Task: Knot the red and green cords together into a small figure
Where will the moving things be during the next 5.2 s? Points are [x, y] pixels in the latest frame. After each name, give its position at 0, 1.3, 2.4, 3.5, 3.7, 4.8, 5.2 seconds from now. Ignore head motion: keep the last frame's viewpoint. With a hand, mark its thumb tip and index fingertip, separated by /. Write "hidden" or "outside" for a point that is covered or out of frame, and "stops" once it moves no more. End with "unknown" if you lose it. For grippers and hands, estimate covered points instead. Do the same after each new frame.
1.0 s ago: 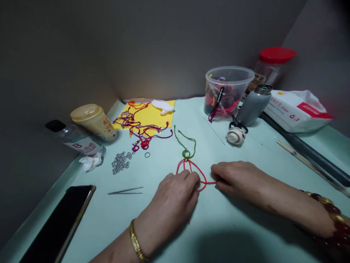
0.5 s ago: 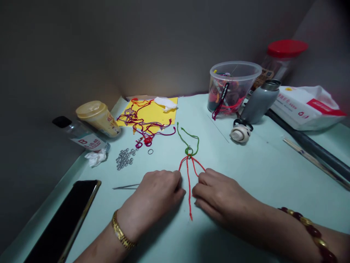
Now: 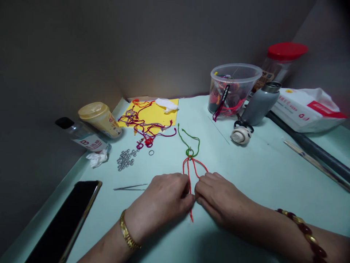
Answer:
left hand: [188, 194]/[184, 198] [179, 177]/[176, 185] [186, 191]/[190, 191] [190, 186]/[187, 191] [180, 170]/[183, 170] [185, 178]/[185, 183] [184, 170]/[183, 176]
right hand: [198, 198]/[200, 204] [187, 206]/[176, 198] [207, 195]/[207, 201] [215, 178]/[219, 183] [202, 190]/[201, 194] [201, 188]/[203, 199] [212, 165]/[211, 171]

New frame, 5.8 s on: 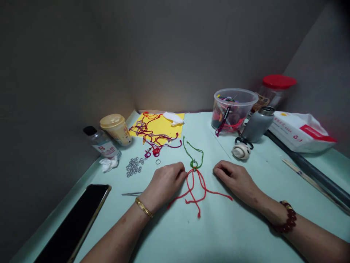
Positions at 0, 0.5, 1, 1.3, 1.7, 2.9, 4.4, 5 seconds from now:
green cord: [195, 159] [194, 160] [194, 165] [192, 168] [195, 166] stops
metal tweezers: [132, 194] [132, 194] [132, 194] [132, 194] [132, 194] [132, 194] [317, 221] [282, 209]
left hand: [184, 172]/[183, 177] [186, 155]/[191, 150] [183, 164]/[180, 165] [167, 163]/[167, 164] [126, 195]/[130, 197] [176, 196]/[177, 197] [325, 242]/[306, 217] [241, 189]/[237, 183]
right hand: [217, 170]/[215, 175] [197, 150]/[197, 145] [217, 155]/[213, 149] [218, 163]/[218, 159] [235, 179]/[233, 175] [199, 196]/[199, 201] unknown

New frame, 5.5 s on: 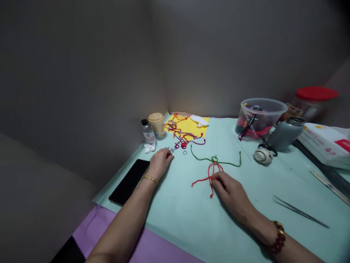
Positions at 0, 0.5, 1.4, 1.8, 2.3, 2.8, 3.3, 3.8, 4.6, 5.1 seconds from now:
small metal ring: hidden [202, 167] [215, 166] [217, 169] [217, 169] [218, 169] hidden hidden hidden hidden
left hand: [171, 157]/[171, 158] [201, 163]/[198, 168] [218, 164]/[218, 167] [221, 168]/[219, 171] [220, 167]/[217, 173] [222, 169]/[218, 170] [221, 168]/[215, 174] [219, 167]/[213, 172] [210, 175]/[213, 175] [210, 180]/[217, 187]
right hand: [214, 180]/[212, 185] [219, 175]/[216, 179] [222, 171]/[219, 173] [222, 172]/[220, 176] [221, 173]/[220, 178] [221, 172]/[220, 176] [220, 173]/[217, 175] [221, 176]/[218, 175] [221, 178]/[217, 179] [221, 178]/[217, 179]

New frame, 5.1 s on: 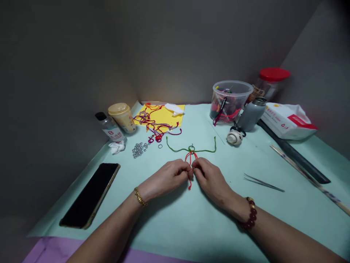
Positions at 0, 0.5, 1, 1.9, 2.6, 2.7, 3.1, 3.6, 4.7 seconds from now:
metal tweezers: [264, 183] [264, 183] [264, 183] [264, 183] [264, 183] [264, 183] [264, 183] [264, 183] [199, 175]
left hand: [186, 176]/[193, 181] [186, 179]/[193, 183] [193, 179]/[191, 183] [192, 166]/[192, 170] [193, 168]/[192, 169] [194, 169]/[192, 170] [193, 171]/[194, 171] [190, 170]/[190, 172] [189, 171]/[192, 173]
right hand: [197, 169]/[194, 172] [199, 169]/[195, 170] [200, 169]/[195, 169] [198, 169]/[192, 163] [196, 168]/[191, 162] [197, 168]/[192, 163] [197, 166]/[194, 161] [198, 165]/[193, 165] [202, 178]/[201, 185]

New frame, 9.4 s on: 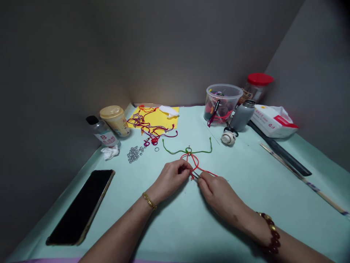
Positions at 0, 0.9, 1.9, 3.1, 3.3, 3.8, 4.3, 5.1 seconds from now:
metal tweezers: [196, 175] [196, 175] [195, 175] [244, 170] [249, 171] [263, 174] stops
right hand: [201, 179]/[200, 188] [199, 178]/[197, 181] [199, 179]/[197, 182] [249, 175]/[242, 171] [249, 169]/[247, 162] [194, 171]/[191, 175] [195, 173]/[194, 177] [195, 171]/[195, 176]

